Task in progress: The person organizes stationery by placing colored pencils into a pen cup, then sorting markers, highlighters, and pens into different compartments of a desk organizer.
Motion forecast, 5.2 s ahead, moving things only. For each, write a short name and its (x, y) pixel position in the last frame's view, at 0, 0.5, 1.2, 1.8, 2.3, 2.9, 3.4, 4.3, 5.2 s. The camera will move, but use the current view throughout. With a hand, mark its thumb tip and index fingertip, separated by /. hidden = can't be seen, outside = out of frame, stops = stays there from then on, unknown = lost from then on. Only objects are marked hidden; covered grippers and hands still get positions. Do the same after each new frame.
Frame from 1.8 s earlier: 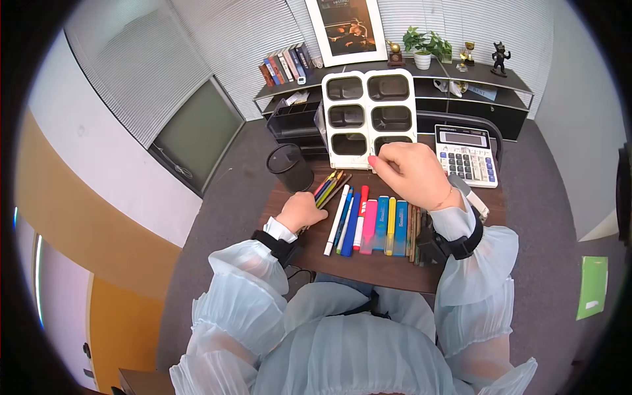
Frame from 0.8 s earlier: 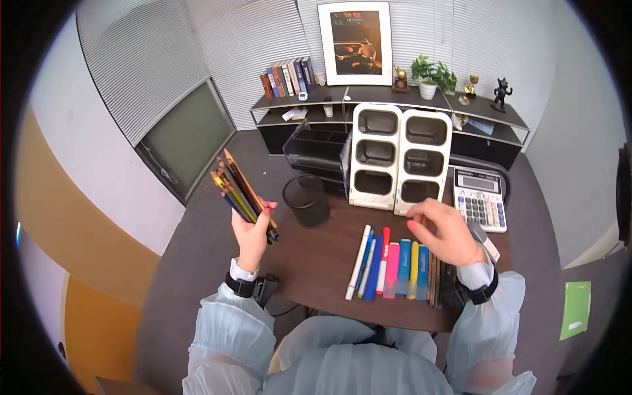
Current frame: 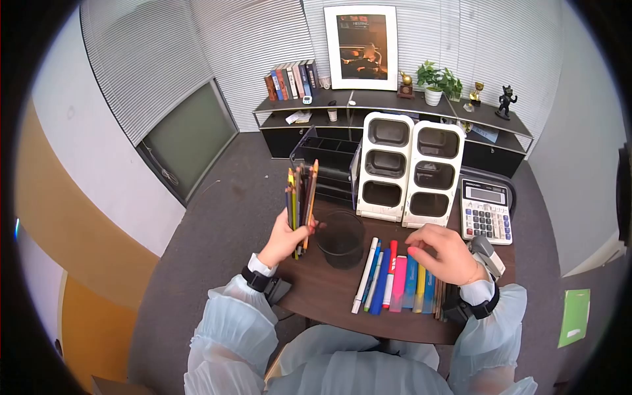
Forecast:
bunch of colored pencils: (300, 209) (314, 218) (340, 236) (327, 195) (358, 215) (353, 207) (356, 216) stops
black mesh pen cup: (341, 239) (354, 255) (363, 260) (357, 265) stops
orange pencil: (311, 197) (333, 207) (337, 192) (341, 178) (373, 207) (437, 192) (344, 265) stops
left hand: (312, 226)/(310, 217) (322, 243)/(323, 227) (338, 260)/(341, 241) (345, 222)/(340, 206) (368, 234)/(365, 222) (364, 228)/(362, 218) (367, 236)/(364, 224) stops
right hand: (412, 253)/(412, 245) (418, 250)/(415, 238) (382, 285)/(379, 258) (391, 271)/(388, 251) (394, 225)/(393, 197) (500, 166)/(491, 161) (388, 217)/(387, 200) (391, 224)/(391, 208) (407, 227)/(405, 201)

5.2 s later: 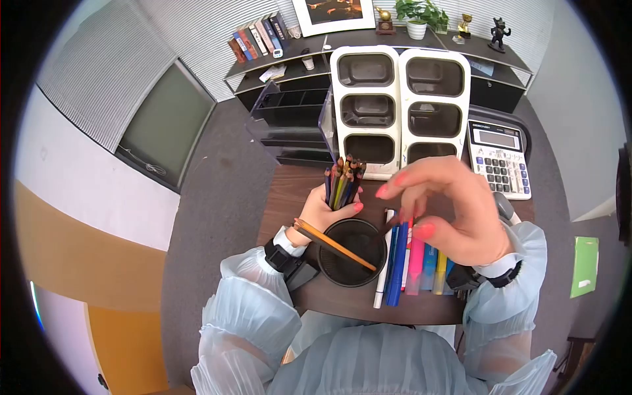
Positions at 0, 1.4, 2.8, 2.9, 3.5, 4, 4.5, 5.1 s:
gray pencil: hidden hidden hidden hidden (462, 164) (331, 236) stops
golden yellow pencil: hidden hidden (347, 182) (356, 192) (347, 175) (351, 186) (348, 177) (359, 189)
left hand: (360, 207)/(359, 192) (357, 204)/(355, 191) (353, 203)/(355, 187) (357, 212)/(361, 196) (354, 202)/(357, 187) (357, 207)/(357, 194) (356, 203)/(358, 190) (364, 212)/(358, 207)
right hand: (410, 226)/(403, 179) (482, 171)/(477, 144) (397, 172)/(391, 154) (382, 188)/(375, 171) (548, 146)/(530, 128) (384, 180)/(384, 166) (535, 142)/(517, 125) (372, 198)/(374, 182)

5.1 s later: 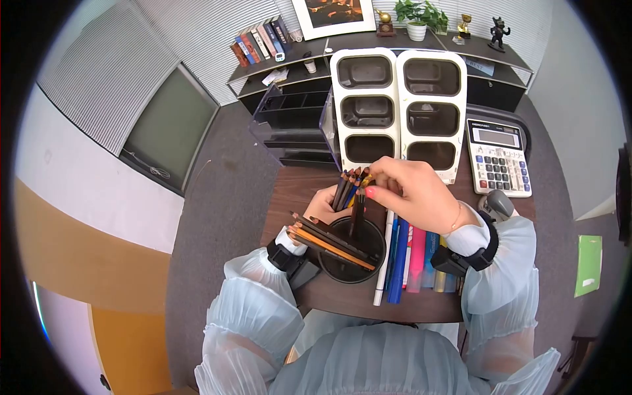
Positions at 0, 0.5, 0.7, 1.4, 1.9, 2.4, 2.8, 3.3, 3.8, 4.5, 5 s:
bunch of colored pencils: (346, 192) (349, 183) (335, 167) (351, 188) (353, 179) (353, 188) (354, 188) (350, 181) (351, 184) (355, 187) (351, 178)
golden yellow pencil: (359, 188) (375, 174) (433, 135) (324, 260) stops
dark brown pencil: hidden hidden hidden (371, 184) (467, 174) (323, 230) (323, 230) (323, 230) hidden hidden hidden
light brown pencil: hidden hidden hidden hidden (367, 171) (365, 180) (376, 175) (350, 205) (326, 234) hidden hidden
dark green pencil: hidden hidden hidden hidden (371, 173) (369, 184) (376, 186) (367, 180) (385, 175) (345, 241) (345, 241)
blue pencil: hidden hidden (336, 165) (354, 187) (353, 176) (355, 180) (361, 178) (354, 172) (359, 178) (363, 187) (359, 171)
left hand: (364, 210)/(358, 205) (361, 201)/(361, 192) (349, 187)/(350, 185) (361, 211)/(367, 199) (363, 202)/(365, 200) (362, 213)/(366, 207) (366, 211)/(369, 207) (361, 204)/(366, 200) (364, 208)/(366, 205) (365, 217)/(368, 197) (362, 205)/(366, 205)
right hand: (371, 195)/(373, 180) (392, 157)/(397, 151) (494, 111)/(489, 101) (381, 184)/(381, 171) (559, 161)/(535, 137) (386, 179)/(390, 165) (390, 159)/(391, 154) (397, 208)/(399, 198) (409, 144)/(411, 139) (375, 187)/(375, 172) (507, 138)/(490, 136)

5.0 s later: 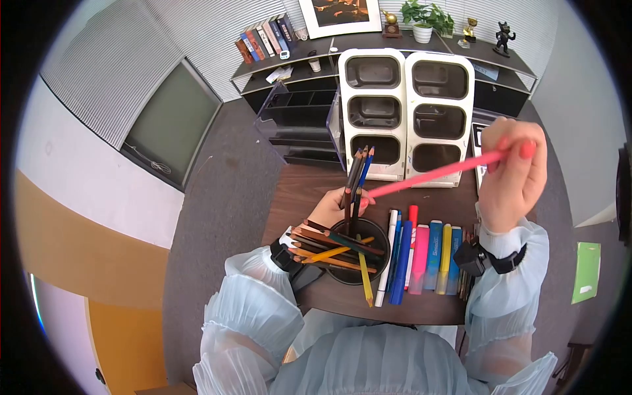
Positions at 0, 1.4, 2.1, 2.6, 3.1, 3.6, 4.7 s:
pink pencil: (436, 174) (345, 231) (345, 231) (345, 231) hidden hidden hidden
blue pencil: (365, 171) (347, 250) stops
lime green pencil: hidden hidden (379, 234) (346, 233) stops
gray pencil: hidden hidden (371, 180) (390, 178) (368, 224) stops
navy blue pencil: hidden hidden (353, 178) (352, 184) (357, 180) (462, 179) (357, 246)
gray pencil: hidden hidden hidden hidden hidden (358, 176) (420, 159)
right hand: (516, 143)/(499, 141) (379, 184)/(382, 166) (389, 215)/(388, 205) (417, 147)/(415, 148) (386, 179)/(389, 170) (484, 154)/(468, 149) (471, 127)/(458, 128)

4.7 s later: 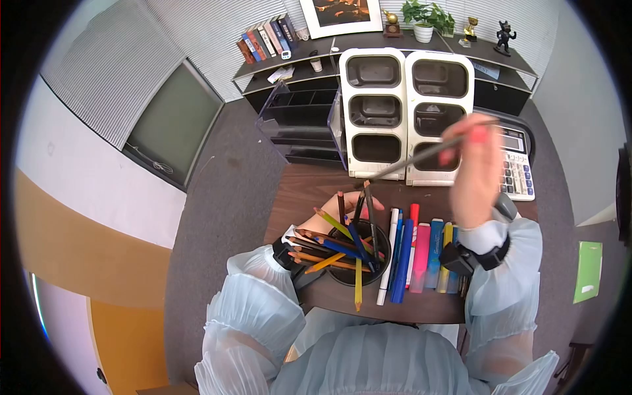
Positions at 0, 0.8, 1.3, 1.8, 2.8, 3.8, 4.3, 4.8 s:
black mesh pen cup: (358, 253) (355, 261) (310, 214) stops
golden yellow pencil: (328, 262) (356, 287) (322, 238) (501, 323) hidden hidden hidden hidden
light yellow pencil: (358, 282) (374, 292) hidden hidden hidden hidden hidden hidden
lime green pencil: (340, 228) (334, 247) (280, 201) stops
gray pencil: (371, 221) (356, 221) hidden hidden hidden hidden hidden hidden
navy blue pencil: (358, 244) (316, 207) (289, 182) stops
black pencil: hidden hidden (413, 260) (413, 260) (276, 292) hidden hidden hidden
white pen: (389, 257) (389, 257) (389, 257) (393, 245) (472, 311) (384, 249) (399, 225) (399, 225)
red and white marker: (413, 244) (413, 244) (413, 244) (413, 244) (413, 244) (413, 244) (404, 230) (378, 195)
white marker with blue end: hidden hidden hidden hidden hidden hidden (397, 223) (366, 194)
dark blue marker: (403, 261) (403, 261) (403, 261) (403, 261) (403, 261) (403, 261) (390, 230) (364, 218)
left hand: (365, 209)/(374, 210) (331, 245)/(356, 237) (314, 239)/(302, 214) (391, 271)/(366, 241) (259, 265)/(250, 259) (390, 275)/(360, 240) (382, 260)/(377, 235) (398, 229)/(387, 200)
right hand: (470, 125)/(457, 126) (445, 187)/(451, 172) (582, 191)/(554, 159) (611, 197)/(592, 174) (567, 189)/(547, 173) (512, 188)/(503, 177) (513, 182)/(503, 171) (474, 165)/(472, 124)

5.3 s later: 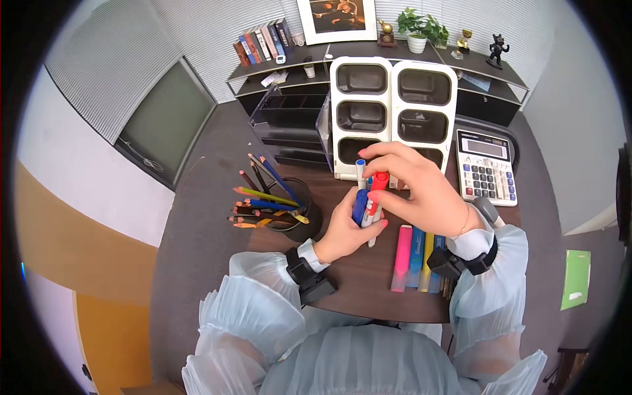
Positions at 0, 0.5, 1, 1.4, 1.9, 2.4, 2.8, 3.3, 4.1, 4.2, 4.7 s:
white pen: (375, 223) (383, 210) (382, 215) (377, 222) (374, 217) (388, 202) (382, 217) (379, 212) (374, 205) stops
red and white marker: (376, 196) (371, 201) (371, 197) (365, 189) (361, 188) (363, 184) (374, 189) (436, 114) (417, 97) stops
white marker with blue end: (361, 176) (368, 190) (373, 184) (376, 192) (371, 190) (373, 186) (390, 189) (382, 190) (385, 190) (386, 190) (435, 95)
light blue ballpoint pen: hidden hidden hidden (381, 198) (374, 199) (374, 204) (374, 213) (382, 200) stops
left hand: (385, 220)/(377, 199) (382, 226)/(382, 204) (380, 219)/(385, 206) (375, 212)/(384, 203) (375, 211)/(381, 203) (383, 223)/(382, 201) (384, 226)/(383, 208) (383, 216)/(382, 202) stops
right hand: (377, 195)/(368, 172) (389, 180)/(364, 162) (382, 209)/(371, 190) (383, 204)/(372, 187) (382, 199)/(366, 180) (372, 188)/(372, 172) (370, 205)/(365, 191) (457, 119)/(460, 98) (392, 190)/(385, 173) (391, 185)/(389, 173) (449, 106)/(446, 88)

